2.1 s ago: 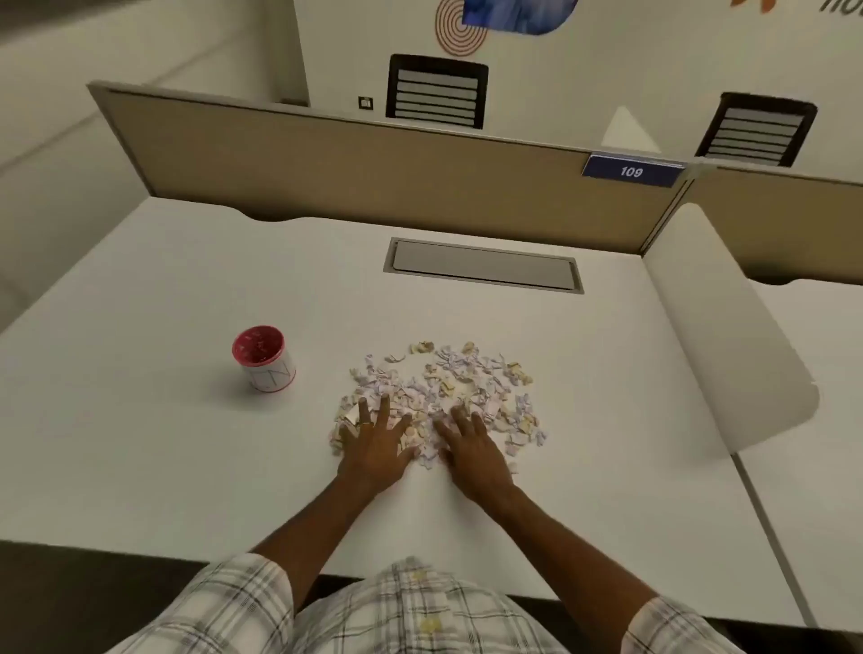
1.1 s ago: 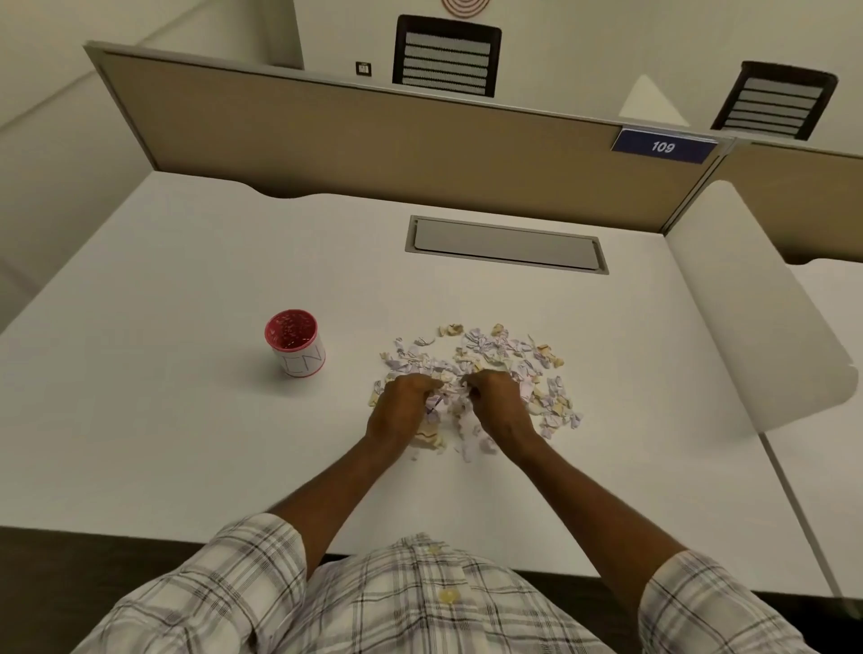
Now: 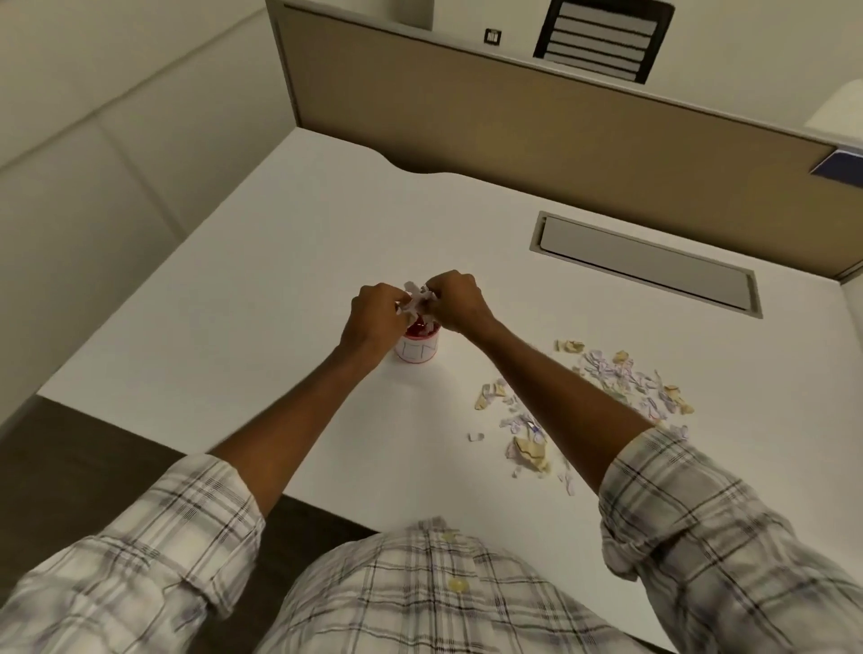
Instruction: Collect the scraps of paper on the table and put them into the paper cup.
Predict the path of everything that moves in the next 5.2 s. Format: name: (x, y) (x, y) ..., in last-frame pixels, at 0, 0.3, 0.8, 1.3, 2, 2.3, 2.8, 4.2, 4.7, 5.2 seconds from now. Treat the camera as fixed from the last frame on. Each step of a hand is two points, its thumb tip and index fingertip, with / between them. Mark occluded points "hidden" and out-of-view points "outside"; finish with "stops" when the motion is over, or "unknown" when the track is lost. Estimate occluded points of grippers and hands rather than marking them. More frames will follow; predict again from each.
crumpled paper scraps: (418, 301) (417, 294) (419, 312) (422, 314) (593, 404) (593, 404) (597, 411) (629, 422) stops
left hand: (416, 312)/(407, 300) (419, 308)/(407, 309) (409, 307)/(414, 278) (404, 293)/(412, 275) (401, 289)/(406, 277) (358, 331)/(364, 310) (378, 368)/(375, 338) (566, 458)/(551, 398) (605, 507)/(605, 437) (560, 430)/(571, 380)
right hand: (429, 307)/(432, 315) (417, 301)/(427, 309) (434, 304)/(428, 292) (447, 297)/(433, 287) (436, 301)/(444, 297) (495, 374)/(496, 364) (548, 456)/(554, 420) (619, 485)/(644, 442) (676, 418)/(675, 406) (638, 428)/(634, 414)

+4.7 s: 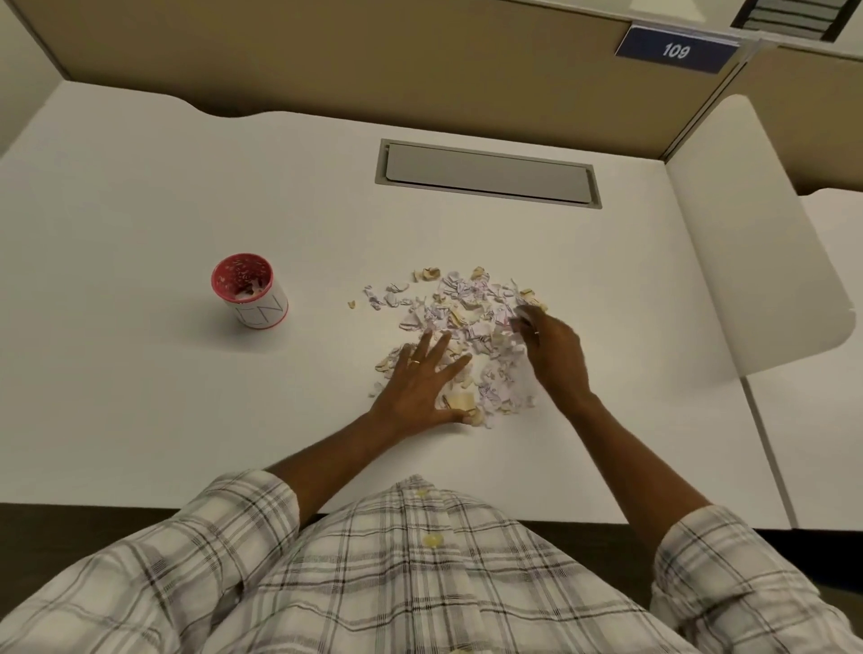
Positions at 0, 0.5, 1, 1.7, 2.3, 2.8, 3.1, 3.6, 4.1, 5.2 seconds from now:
crumpled paper scraps: (461, 337) (461, 333) (449, 334) (436, 332) (411, 335) (335, 292) (245, 268) (195, 256) (196, 272) (427, 323)
left hand: (470, 417)/(464, 353) (424, 358)/(424, 307) (415, 343)/(423, 344) (379, 335)/(392, 338) (364, 319)/(372, 305) (316, 278)/(320, 260) (231, 261)/(225, 246) (216, 271)/(195, 238) (223, 270)/(210, 231) (344, 341)/(346, 332)
right hand: (519, 318)/(519, 307) (492, 336)/(489, 324) (466, 368)/(457, 339) (437, 350)/(453, 328) (453, 325)/(441, 319) (383, 298)/(384, 285) (301, 260)/(306, 248) (254, 242)/(246, 236) (246, 262)/(247, 242) (421, 367)/(412, 357)

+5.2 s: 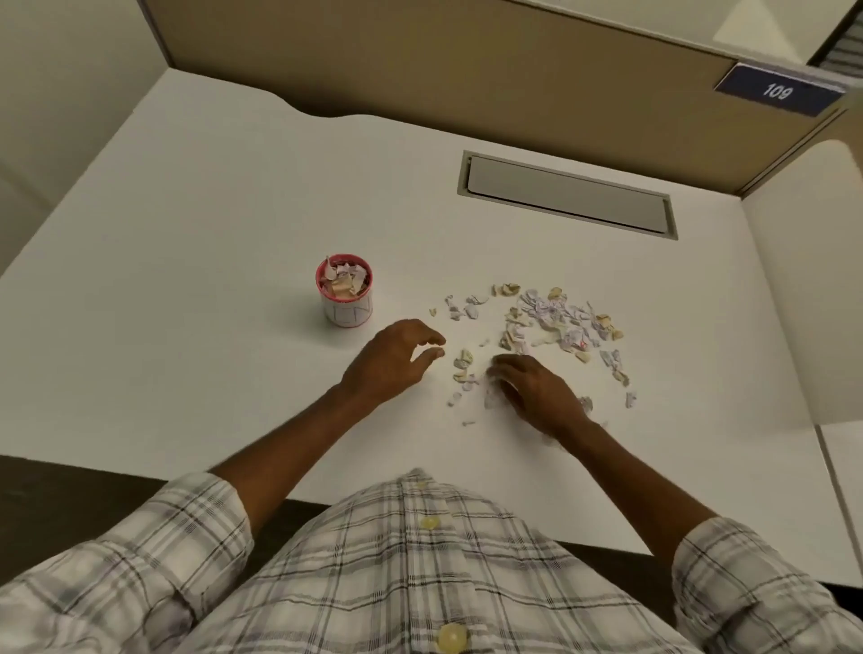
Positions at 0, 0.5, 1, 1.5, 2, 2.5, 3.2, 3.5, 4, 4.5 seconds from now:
crumpled paper scraps: (539, 344) (539, 383) (484, 385) (511, 390) (508, 385) (476, 342) (354, 257) (351, 265) (354, 275) (554, 335)
left hand: (441, 351)/(441, 342) (476, 406)/(481, 383) (508, 412)/(497, 363) (527, 417)/(537, 372) (500, 385)/(496, 390) (476, 340)/(475, 325) (338, 246)/(337, 223) (329, 246)/(328, 231) (323, 252)/(337, 235) (321, 261)/(345, 239)
right hand: (504, 383)/(493, 372) (557, 450)/(604, 400) (526, 397)/(517, 376) (559, 421)/(542, 386) (548, 392)/(538, 383) (498, 345)/(492, 343) (352, 257)/(357, 255) (350, 263)/(346, 260) (364, 254)/(357, 257) (391, 267)/(384, 254)

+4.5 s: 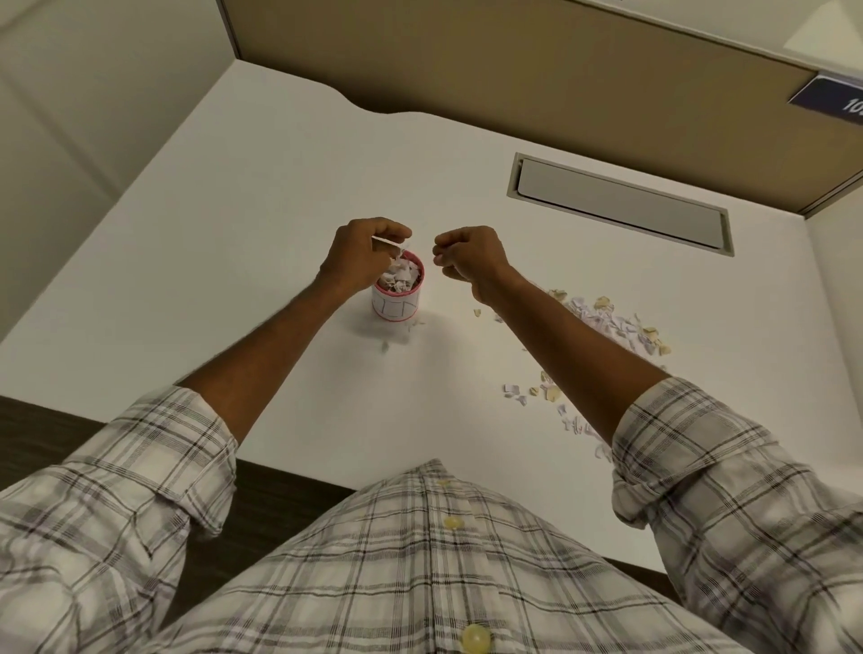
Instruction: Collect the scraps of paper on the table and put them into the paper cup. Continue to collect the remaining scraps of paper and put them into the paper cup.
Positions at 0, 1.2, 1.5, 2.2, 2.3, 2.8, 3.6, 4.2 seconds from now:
left hand: (378, 255)/(402, 234) (399, 285)/(401, 276) (401, 282)/(401, 279) (391, 289)/(396, 272) (393, 287)/(396, 272) (394, 283)/(400, 284) (355, 237)/(359, 233) (339, 331)/(308, 304)
right hand: (444, 265)/(438, 252) (513, 337)/(507, 324) (506, 334)/(507, 312) (505, 371)/(496, 349) (511, 380)/(499, 359) (488, 367)/(479, 348) (425, 378)/(418, 351) (383, 407)/(365, 373)

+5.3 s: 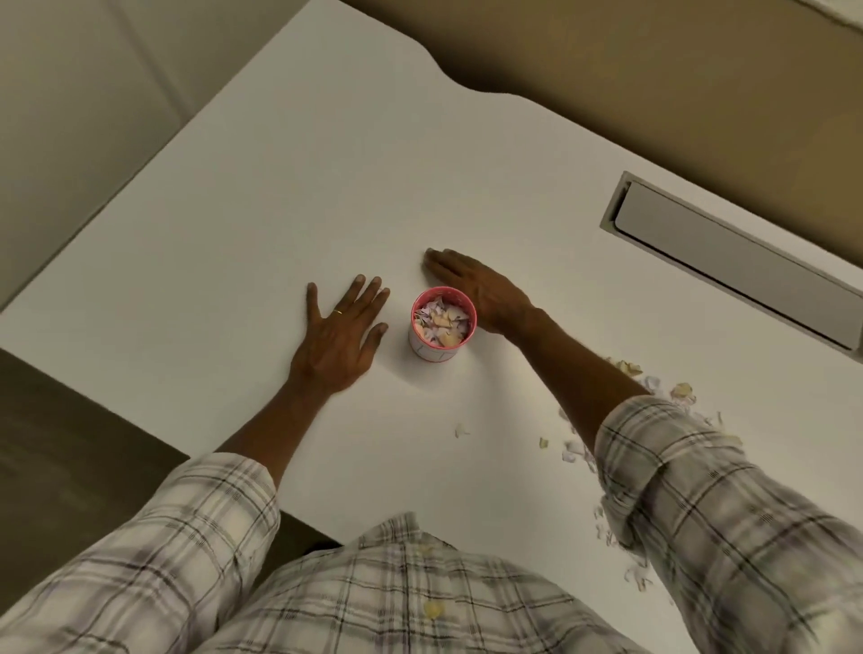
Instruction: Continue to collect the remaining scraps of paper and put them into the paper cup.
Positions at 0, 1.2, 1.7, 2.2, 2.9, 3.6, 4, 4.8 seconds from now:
crumpled paper scraps: (654, 411) (654, 411) (629, 426) (605, 424) (577, 449) (543, 362) (455, 298) (454, 299)
left hand: (378, 324)/(380, 287) (448, 486)/(440, 429) (591, 489)/(581, 423) (601, 465)/(613, 442) (590, 481)/(591, 464) (532, 382)/(530, 387) (442, 322)/(447, 307) (459, 304)/(458, 266)
right hand: (442, 307)/(435, 261) (636, 588)/(697, 556) (659, 499)/(703, 462) (632, 495)/(635, 459) (608, 513)/(606, 481) (567, 404)/(565, 390) (467, 324)/(467, 315) (475, 307)/(471, 306)

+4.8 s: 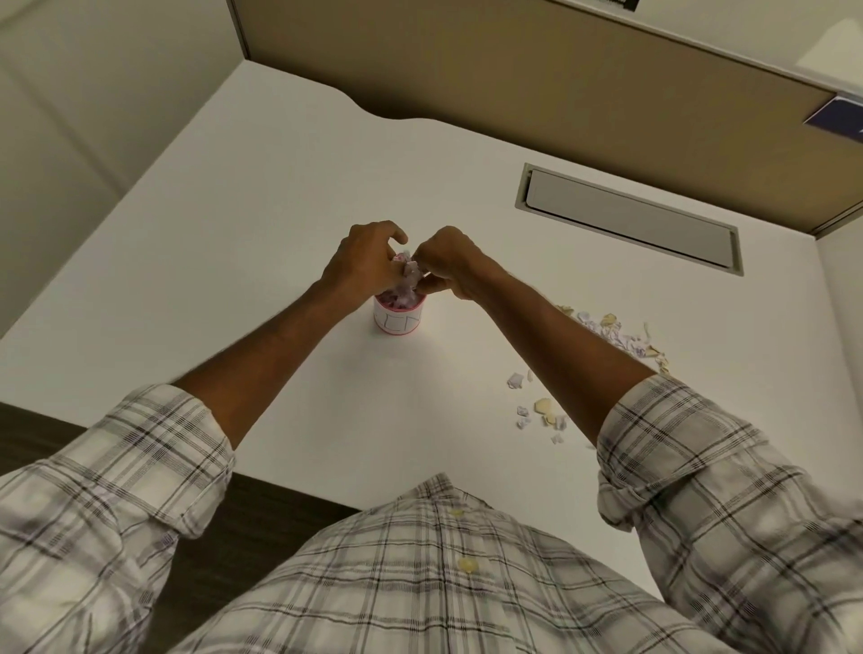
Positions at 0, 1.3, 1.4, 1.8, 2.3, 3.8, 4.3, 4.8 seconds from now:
crumpled paper scraps: (406, 276) (592, 347) (592, 347) (591, 355) (592, 350) (586, 355) (584, 382) (543, 392)
left hand: (408, 265)/(401, 237) (406, 298)/(407, 289) (408, 290)/(414, 281) (405, 298)/(397, 291) (402, 291)/(402, 286) (559, 397)/(561, 388) (568, 369)/(576, 301) (521, 378)/(535, 371)
right hand: (422, 268)/(419, 271) (637, 420)/(658, 402) (649, 434)/(682, 419) (534, 427)/(577, 383) (543, 414)/(532, 395) (601, 357)/(604, 325) (637, 405)/(641, 384) (560, 419)/(557, 393)

